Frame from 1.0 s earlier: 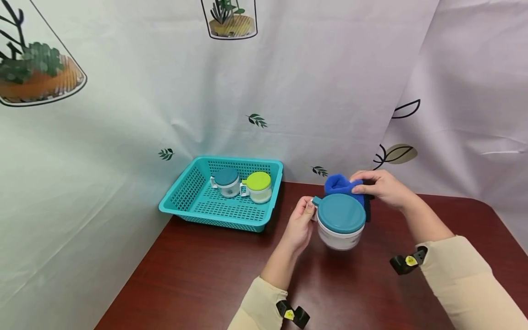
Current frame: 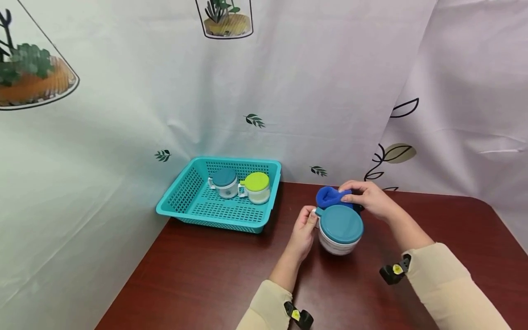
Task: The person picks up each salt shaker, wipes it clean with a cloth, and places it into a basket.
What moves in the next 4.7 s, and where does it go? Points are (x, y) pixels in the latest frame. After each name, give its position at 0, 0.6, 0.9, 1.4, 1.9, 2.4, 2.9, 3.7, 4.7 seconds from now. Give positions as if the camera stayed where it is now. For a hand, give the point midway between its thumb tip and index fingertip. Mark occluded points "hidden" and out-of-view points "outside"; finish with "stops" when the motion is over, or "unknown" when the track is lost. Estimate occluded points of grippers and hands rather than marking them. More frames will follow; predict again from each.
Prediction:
white salt shaker with teal lid: (340, 229) (336, 230) (333, 231) (317, 220) (312, 209) (314, 200) (315, 193) (326, 191) (318, 195)
blue cleaning cloth: (335, 198) (330, 198) (332, 200) (349, 211) (347, 223) (343, 222) (339, 220) (325, 231) (346, 220)
left hand: (315, 213) (310, 212) (308, 214) (292, 206) (287, 198) (288, 189) (291, 190) (302, 199) (293, 199)
right hand: (339, 197) (333, 198) (336, 202) (350, 204) (352, 223) (345, 229) (340, 228) (325, 233) (348, 222)

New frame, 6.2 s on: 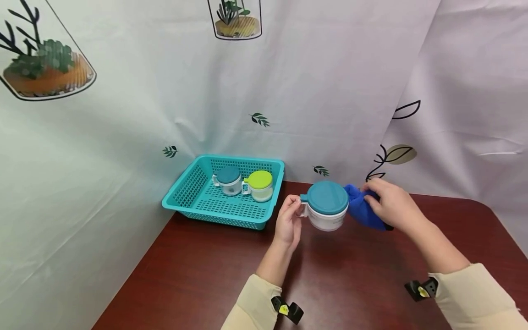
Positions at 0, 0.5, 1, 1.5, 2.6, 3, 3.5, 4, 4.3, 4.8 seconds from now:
white salt shaker with teal lid: (327, 205) (331, 211) (338, 218) (342, 220) (343, 223) (327, 215) (323, 214) (325, 216) (336, 224) (336, 224)
blue cleaning cloth: (364, 206) (361, 202) (347, 191) (339, 188) (343, 191) (345, 198) (342, 199) (338, 205) (336, 200) (340, 201)
left hand: (297, 202) (300, 205) (308, 209) (311, 209) (315, 212) (305, 210) (303, 209) (304, 210) (312, 211) (311, 212)
right hand: (364, 193) (356, 189) (347, 187) (344, 189) (348, 193) (350, 206) (346, 207) (344, 212) (340, 203) (343, 202)

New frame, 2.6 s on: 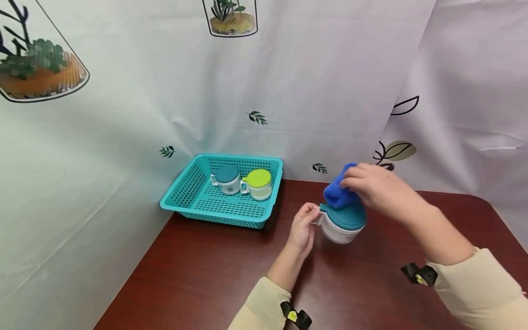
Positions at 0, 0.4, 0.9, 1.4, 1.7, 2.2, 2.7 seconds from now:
white salt shaker with teal lid: (342, 221) (326, 213) (322, 212) (324, 215) (336, 222) (335, 222) (316, 191)
blue cleaning cloth: (342, 189) (344, 197) (341, 197) (337, 203) (335, 198) (339, 199) (371, 182)
left hand: (314, 211) (304, 209) (302, 208) (303, 208) (311, 210) (310, 211) (289, 191)
right hand: (348, 191) (349, 205) (345, 205) (343, 210) (339, 201) (342, 201) (371, 185)

